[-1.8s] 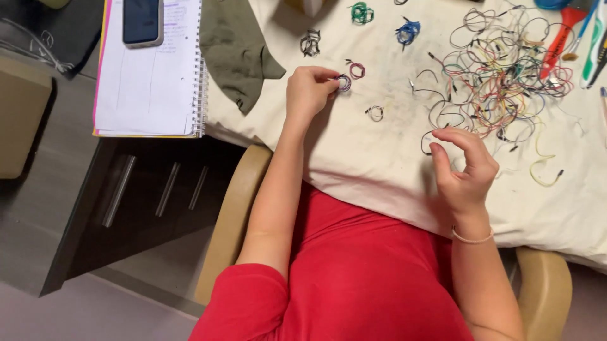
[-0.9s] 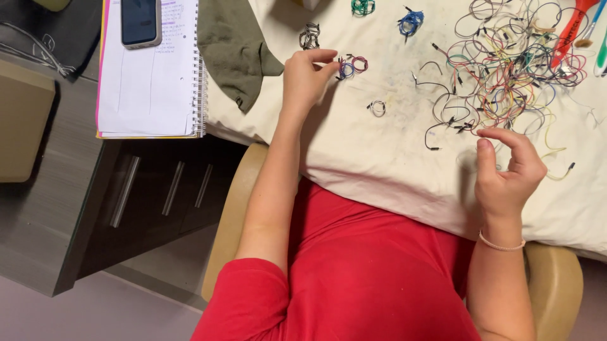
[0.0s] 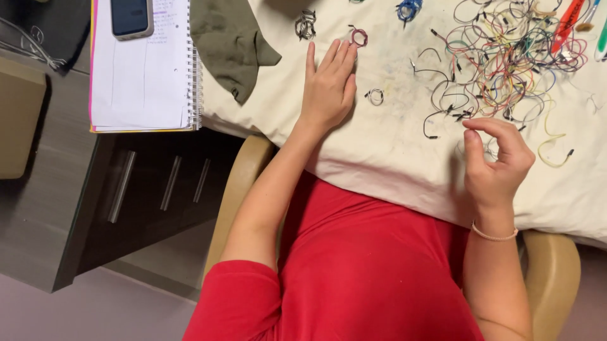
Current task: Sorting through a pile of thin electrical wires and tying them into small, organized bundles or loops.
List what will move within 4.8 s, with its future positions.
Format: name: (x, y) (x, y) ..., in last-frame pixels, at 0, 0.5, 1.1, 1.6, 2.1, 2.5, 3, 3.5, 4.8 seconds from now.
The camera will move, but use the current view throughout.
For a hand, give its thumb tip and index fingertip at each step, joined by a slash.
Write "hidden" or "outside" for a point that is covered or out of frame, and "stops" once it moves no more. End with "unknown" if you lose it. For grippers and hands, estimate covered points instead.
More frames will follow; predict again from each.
purple wire coil: (343, 53) (345, 51) (346, 47) (424, 85) (455, 89) (459, 84) (468, 93) (479, 95) (480, 106)
left hand: (352, 75)/(356, 46) (316, 66)/(322, 52) (343, 55)/(341, 39) (424, 84)/(422, 78) (457, 103)/(461, 78) (444, 84)/(445, 76) (460, 97)/(462, 88) (465, 103)/(465, 95) (463, 112)/(465, 105)
right hand: (474, 129)/(469, 125) (491, 124)/(491, 117) (476, 134)/(480, 115) (424, 106)/(436, 77) (463, 88)/(458, 83) (456, 105)/(474, 87) (479, 93)/(481, 82) (476, 100)/(498, 73) (497, 89)/(509, 86)

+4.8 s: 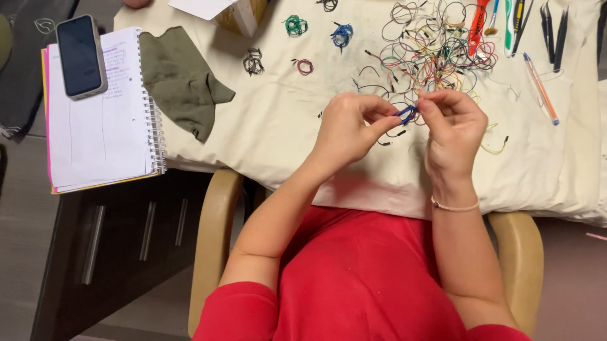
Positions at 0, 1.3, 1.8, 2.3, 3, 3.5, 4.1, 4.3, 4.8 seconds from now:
purple wire coil: (407, 114) (411, 103) (394, 88) (406, 103) (408, 110) (414, 109) (383, 101) (296, 67) (291, 78)
left hand: (396, 120)/(396, 115) (400, 100)/(395, 96) (387, 87)/(380, 82) (400, 100)/(393, 95) (402, 110)/(398, 100) (404, 109)/(389, 94) (378, 105)/(373, 89) (280, 78)/(291, 69) (293, 98)/(295, 88)
right hand: (419, 97)/(428, 93) (394, 112)/(409, 102) (409, 117)/(411, 106) (408, 116)/(409, 99) (412, 115)/(425, 110) (430, 104)/(428, 108) (425, 99)/(426, 86) (416, 108)/(418, 96) (426, 112)/(427, 106)

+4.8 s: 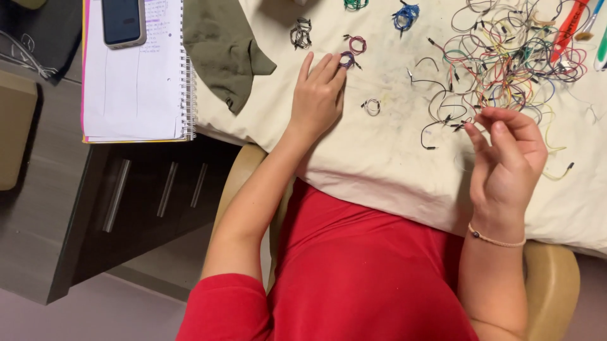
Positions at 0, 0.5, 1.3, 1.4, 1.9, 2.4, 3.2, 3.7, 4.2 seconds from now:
black jumper wire: hidden hidden hidden hidden hidden (491, 99) (505, 111) (476, 87) (470, 103)
left hand: (340, 80)/(344, 70) (409, 102)/(424, 81) outside/(494, 11) outside (520, 60)/(521, 83) (492, 106)/(466, 117) (484, 118)/(488, 142) (484, 84)/(501, 77) (473, 103)/(484, 105)
right hand: (495, 123)/(497, 117) (459, 114)/(471, 96) (486, 71)/(480, 75) (508, 69)/(499, 74) (591, 56)/(546, 70) (522, 133)/(510, 121) (550, 84)/(548, 80) (470, 121)/(468, 117) (464, 145)/(486, 119)

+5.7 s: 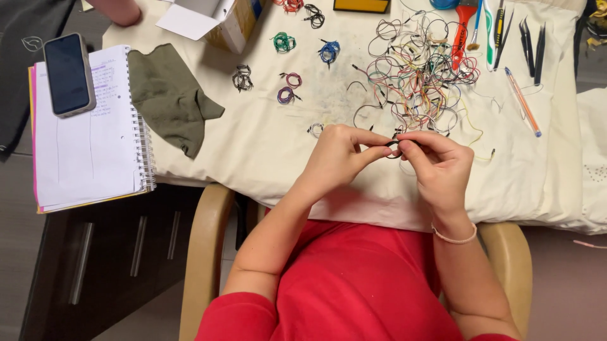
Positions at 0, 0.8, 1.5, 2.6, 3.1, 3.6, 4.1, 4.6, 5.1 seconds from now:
black jumper wire: (394, 148) (390, 140) (387, 141) (379, 140) (314, 10) (316, 13) (314, 18) stops
black jumper wire: hidden hidden hidden hidden hidden hidden (469, 30) (548, 19) outside
tangled pile of wires: (417, 74) (417, 74) (417, 74) (417, 74) (417, 74) (417, 74) (417, 74) (437, 79) (447, 76)
left hand: (384, 151)/(391, 142) (381, 141)/(389, 135) (378, 136)/(387, 128) (375, 135)/(381, 132) (314, 16)/(314, 14) (312, 17)/(307, 5) (431, 11)/outside (427, 41)/(418, 45) (426, 38)/(422, 8)
right hand: (398, 142)/(400, 136) (393, 139)/(399, 118) (395, 143)/(399, 140) (392, 148)/(389, 152) (413, 128)/(392, 116) (456, 86)/(448, 75) outside unknown

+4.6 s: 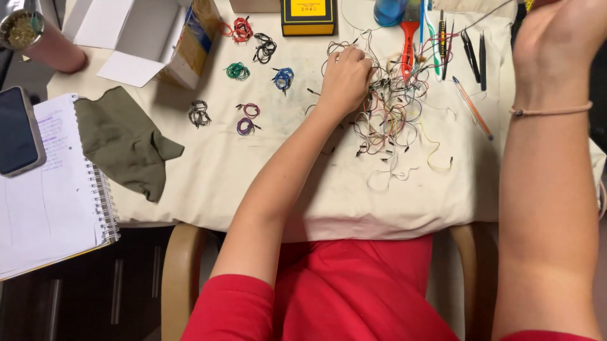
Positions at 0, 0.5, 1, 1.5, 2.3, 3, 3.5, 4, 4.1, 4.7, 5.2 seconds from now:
black jumper wire: (471, 50) (582, 40) (372, 90) (348, 160) (354, 193) (352, 212) (345, 189) (321, 97) (318, 90) (318, 87) (317, 85)
left hand: (373, 68)/(366, 71) (367, 71)/(362, 39) (364, 108)/(370, 121) (339, 143)/(350, 142) (349, 188)/(358, 197) (350, 215)/(356, 220) (347, 190)/(351, 185) (326, 89)/(327, 82) (320, 84)/(322, 79) (318, 86)/(320, 85) (320, 87)/(320, 85)

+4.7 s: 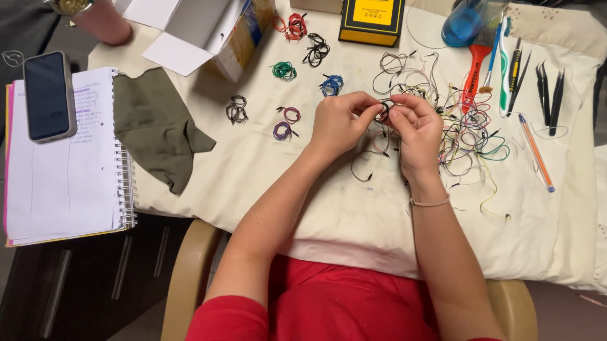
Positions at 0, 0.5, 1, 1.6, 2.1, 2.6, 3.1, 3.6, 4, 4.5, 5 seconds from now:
black jumper wire: (383, 111) (385, 111) (391, 111) (387, 113) (328, 53) (322, 54) (317, 55) stops
brown jumper wire: (355, 161) (355, 161) (355, 161) (355, 161) (355, 161) (355, 161) (355, 161) (435, 92) (416, 100) (420, 118) (386, 96)
left hand: (377, 106)/(379, 105) (380, 109)/(381, 106) (385, 109)/(387, 105) (385, 108)/(385, 105) (324, 50)/(326, 50) (339, 72)/(357, 54) (400, 120)/(400, 118) (390, 123)/(392, 132) (359, 105)/(370, 111) (371, 113)/(390, 99) (357, 94)/(371, 83)
right hand: (393, 112)/(397, 97) (390, 108)/(392, 106) (407, 105)/(400, 99) (396, 117)/(388, 119) (422, 122)/(421, 101) (448, 128)/(443, 117) (396, 145)/(405, 129) (498, 74)/(476, 83) (465, 102)/(456, 102) (461, 142)/(459, 139) (408, 104)/(405, 105)

